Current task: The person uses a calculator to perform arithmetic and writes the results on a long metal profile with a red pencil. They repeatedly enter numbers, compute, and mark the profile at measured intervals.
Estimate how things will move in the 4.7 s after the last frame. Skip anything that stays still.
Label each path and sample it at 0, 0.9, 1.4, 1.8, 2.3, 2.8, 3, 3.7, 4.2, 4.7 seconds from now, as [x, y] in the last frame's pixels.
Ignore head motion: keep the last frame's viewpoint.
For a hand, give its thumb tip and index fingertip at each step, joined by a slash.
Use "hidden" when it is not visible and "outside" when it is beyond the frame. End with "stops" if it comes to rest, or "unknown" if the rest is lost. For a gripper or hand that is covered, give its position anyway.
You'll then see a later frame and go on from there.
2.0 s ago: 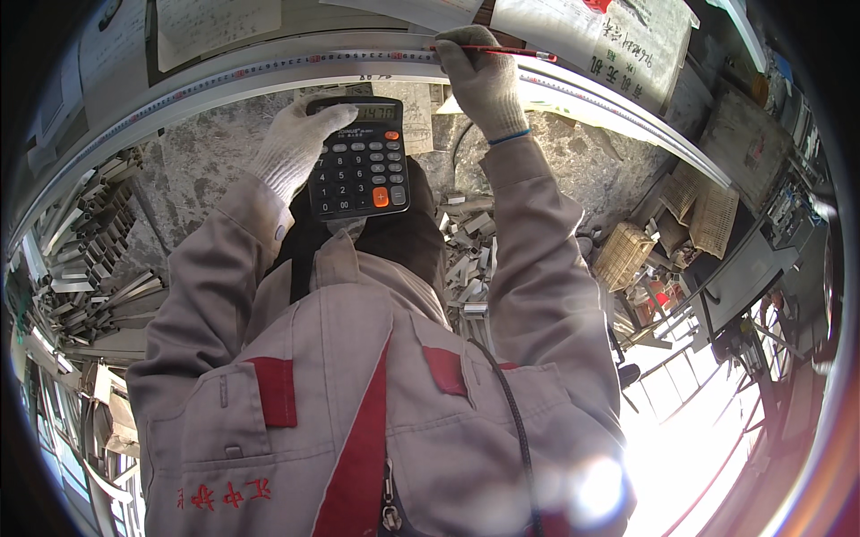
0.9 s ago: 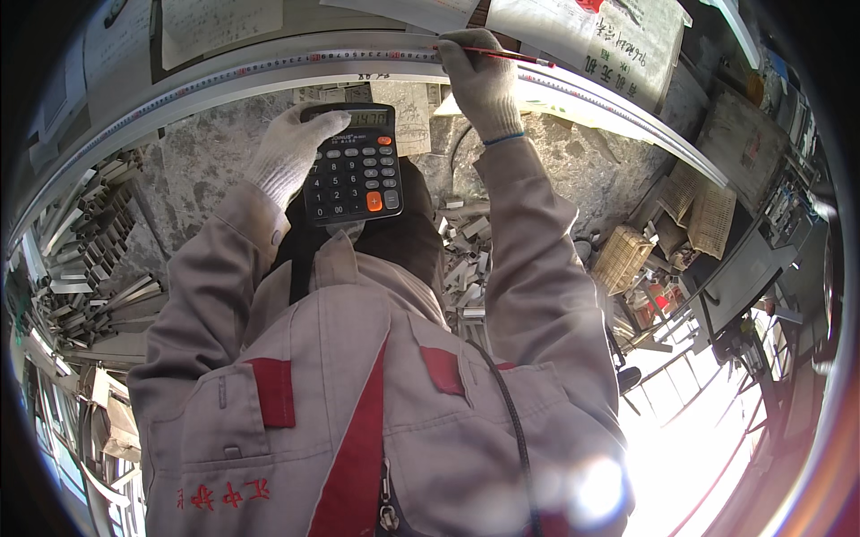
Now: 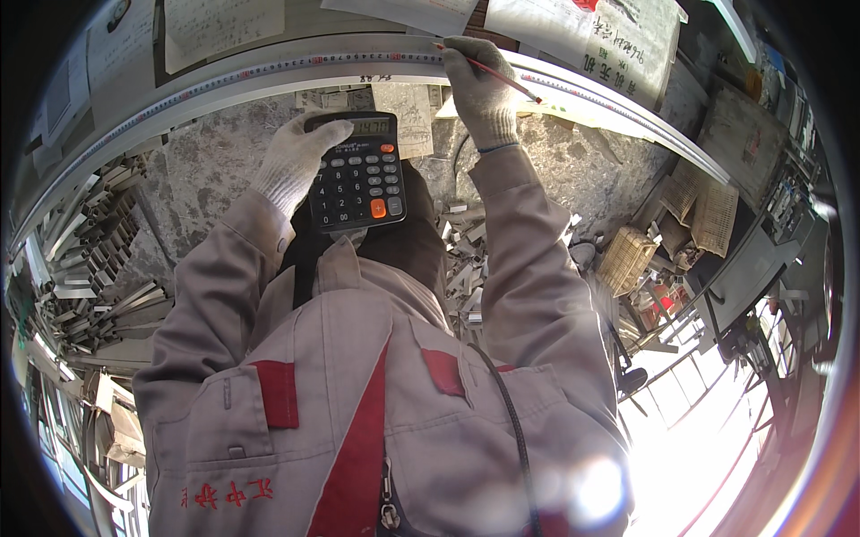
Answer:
black calculator: [356, 170] [356, 175] [356, 173] [353, 171] [343, 187] [337, 187] [337, 187] [287, 179] [241, 156] [251, 136]
red pencil: [488, 71] [484, 73] [485, 73] [489, 83] [446, 74] [440, 71] [440, 72] [480, 148] [493, 301] [535, 260]
left hand: [350, 128]/[345, 120] [351, 130]/[348, 124] [349, 130]/[345, 124] [345, 128]/[341, 121] [335, 146]/[333, 137] [328, 147]/[329, 139] [326, 146]/[326, 138] [259, 141]/[267, 131] [204, 125]/[218, 112] [212, 117]/[226, 109]
right hand: [446, 51]/[447, 44] [443, 53]/[445, 48] [445, 52]/[448, 48] [444, 64]/[446, 61] [396, 57]/[398, 51] [394, 54]/[397, 47] [396, 55]/[398, 50] [448, 128]/[450, 119] [482, 283]/[485, 276] [529, 243]/[531, 237]

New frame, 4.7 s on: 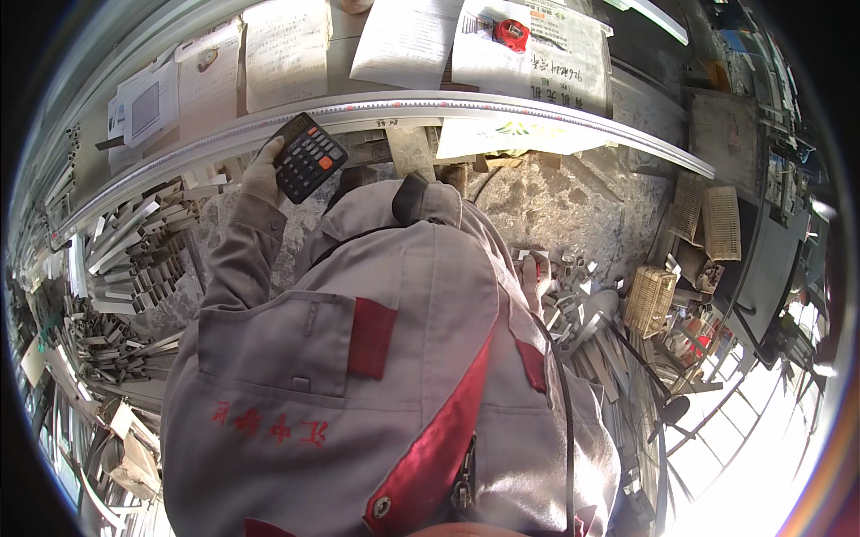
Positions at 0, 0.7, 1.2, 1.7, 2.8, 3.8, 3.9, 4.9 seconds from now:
black calculator: [304, 158] [353, 198] [375, 166] [390, 152] [446, 144] [428, 134] [426, 134] [407, 162]
red pencil: [537, 273] [595, 219] [573, 206] [501, 197] [476, 201] [520, 196] [519, 196] [529, 143]
left hand: [280, 140]/[288, 139] [327, 175]/[331, 175] [352, 134]/[353, 131] [364, 112]/[368, 109] [443, 97]/[442, 96] [414, 88]/[410, 88] [414, 88]/[410, 88] [397, 126]/[394, 125]
right hand: [529, 257]/[530, 253] [590, 207]/[589, 202] [550, 177]/[549, 167] [472, 182]/[469, 174] [452, 198]/[446, 187] [490, 171]/[490, 172] [491, 170]/[490, 172] [501, 131]/[499, 124]

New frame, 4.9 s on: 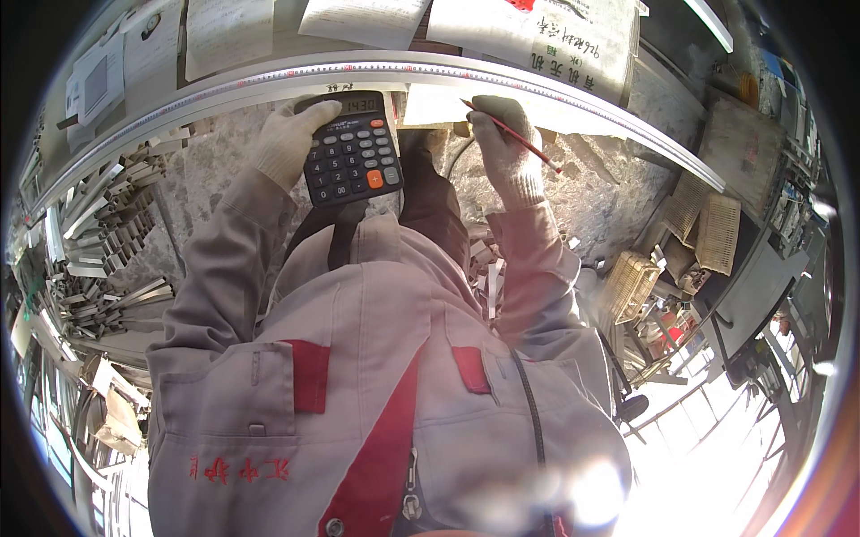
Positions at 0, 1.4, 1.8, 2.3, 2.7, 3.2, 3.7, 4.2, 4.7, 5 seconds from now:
black calculator: [348, 148] [360, 188] [359, 189] [359, 190] [356, 185] [351, 159] [356, 161] [367, 156] [363, 153] [356, 155]
red pencil: [511, 134] [447, 51] [449, 51] [453, 53] [461, 74] [427, 201] [402, 213] [382, 216] [382, 221] [391, 230]
left hand: [337, 104]/[338, 99] [354, 148]/[351, 148] [353, 150]/[351, 148] [351, 151]/[347, 149] [349, 147]/[348, 143] [343, 121]/[343, 116] [352, 120]/[353, 114] [360, 115]/[361, 110] [350, 112]/[351, 107] [344, 112]/[344, 107]
right hand: [475, 114]/[475, 105] [407, 55]/[409, 54] [407, 56]/[408, 53] [410, 55]/[411, 52] [427, 60]/[420, 54] [406, 176]/[396, 171] [391, 188]/[380, 186] [363, 202]/[353, 201] [360, 215]/[351, 211] [375, 210]/[365, 209]

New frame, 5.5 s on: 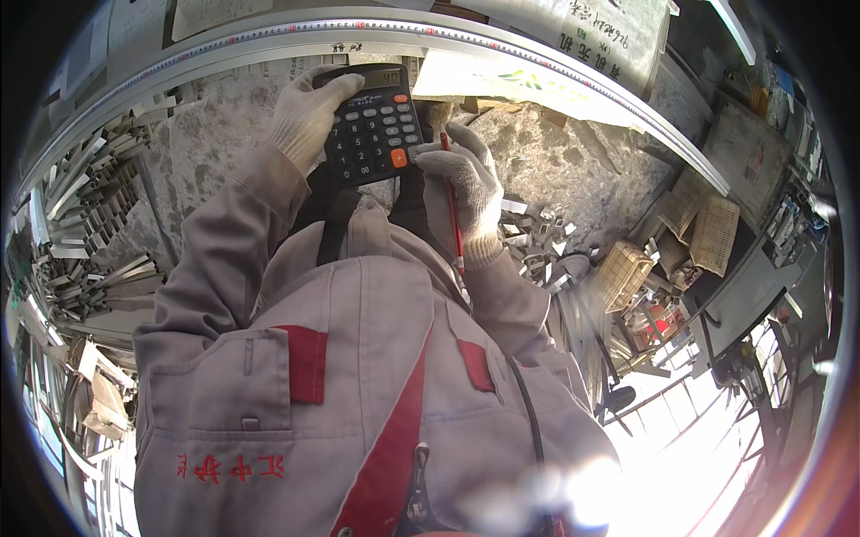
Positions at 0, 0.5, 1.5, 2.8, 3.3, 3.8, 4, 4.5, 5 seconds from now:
red pencil: [451, 200] [544, 128] [499, 21] [497, 26] [501, 27] [500, 47] [499, 47] [512, 64] [460, 173]
left hand: [359, 79]/[355, 73] [366, 82]/[365, 79] [377, 79]/[372, 79] [373, 90]/[367, 89] [368, 92]/[360, 92] [368, 93]/[363, 93] [366, 94]/[362, 94] [364, 89]/[362, 88] [378, 74]/[373, 72]
right hand: [436, 160]/[427, 160] [511, 91]/[504, 70] [452, 22]/[452, 22] [450, 23]/[449, 21] [452, 22]/[451, 20] [452, 31]/[456, 26] [452, 31]/[456, 28] [471, 38]/[467, 32] [434, 143]/[431, 137]

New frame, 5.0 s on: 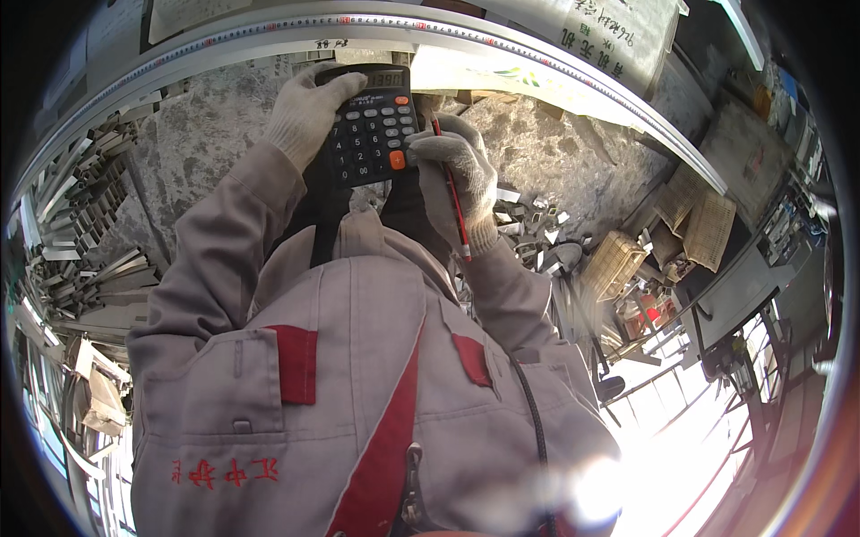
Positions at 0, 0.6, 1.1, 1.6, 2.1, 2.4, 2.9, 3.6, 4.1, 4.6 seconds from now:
black calculator: [367, 125] [372, 125] [376, 121] [369, 112] [374, 121] [380, 125] [389, 118] stops
red pencil: [450, 185] [421, 196] [390, 197] [442, 199] [490, 179] [547, 148] [556, 62] [545, 34] [545, 32] [553, 32]
left hand: [363, 77]/[359, 72] [372, 77]/[371, 73] [372, 75]/[373, 68] [359, 64]/[355, 62] [368, 75]/[362, 70] [375, 76]/[373, 72] [384, 70]/[382, 67] stops
right hand: [423, 152]/[420, 148] [396, 168]/[389, 163] [366, 180]/[359, 173] [414, 168]/[415, 165] [470, 149]/[470, 126] [516, 100]/[511, 76] [514, 43]/[512, 35] [498, 24]/[493, 24] [500, 22]/[495, 21] [505, 22]/[500, 20]

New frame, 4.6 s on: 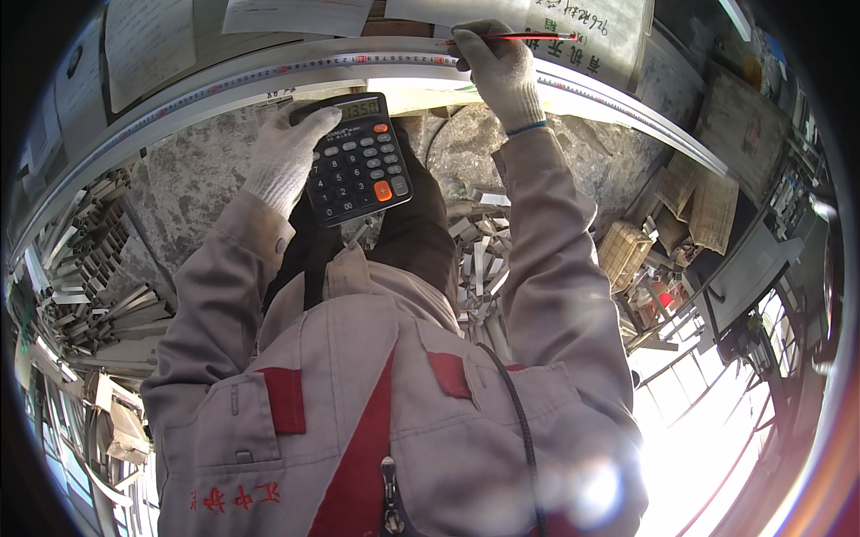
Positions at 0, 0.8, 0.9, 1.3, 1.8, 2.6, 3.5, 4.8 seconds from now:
black calculator: [351, 158] [360, 179] [359, 181] [358, 183] [358, 181] [356, 184] [354, 185] [357, 177]
red pencil: [512, 38] [476, 35] [476, 34] [475, 36] [476, 38] [481, 57] [478, 59] [423, 255]
left hand: [334, 112]/[334, 103] [347, 132]/[346, 124] [347, 133]/[346, 125] [347, 135]/[343, 128] [347, 135]/[344, 130] [343, 138]/[339, 130] [342, 140]/[337, 132] [350, 128]/[349, 116]
right hand: [457, 35]/[453, 33] [419, 37]/[418, 36] [420, 37]/[419, 36] [418, 41]/[419, 40] [421, 40]/[421, 37] [428, 48]/[427, 44] [425, 51]/[427, 47] [397, 218]/[391, 222]

